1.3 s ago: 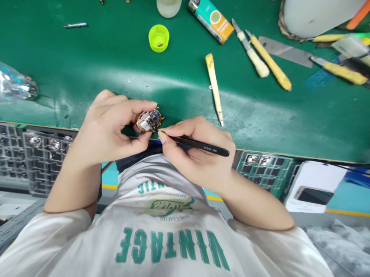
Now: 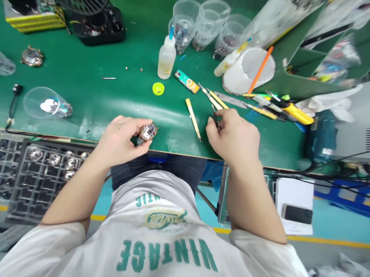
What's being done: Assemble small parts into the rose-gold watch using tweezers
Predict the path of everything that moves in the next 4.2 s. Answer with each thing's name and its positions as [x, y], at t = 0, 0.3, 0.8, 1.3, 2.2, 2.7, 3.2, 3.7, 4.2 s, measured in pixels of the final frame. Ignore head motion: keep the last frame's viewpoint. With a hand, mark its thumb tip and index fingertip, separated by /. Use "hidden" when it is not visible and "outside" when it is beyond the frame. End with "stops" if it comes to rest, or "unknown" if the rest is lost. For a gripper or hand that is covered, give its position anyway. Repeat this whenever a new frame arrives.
rose-gold watch: [148, 132] [141, 129] [136, 126] [136, 127] [136, 129] [144, 130] stops
small thin metal rod: [109, 78] [109, 78] [109, 78] [109, 78] [109, 78] [109, 78] [109, 78] [130, 108] [153, 140]
left hand: [147, 139]/[153, 125] [142, 135]/[140, 118] [143, 140]/[128, 119] [143, 141]/[128, 119] [142, 139]/[130, 118] [144, 135]/[146, 122] stops
right hand: [211, 120]/[214, 115] [205, 118]/[205, 114] [142, 134]/[140, 134] [143, 136]/[142, 138] [146, 135]/[144, 136] [169, 119]/[165, 116] [124, 88]/[121, 85] [131, 95]/[124, 95] [153, 139]/[151, 140]

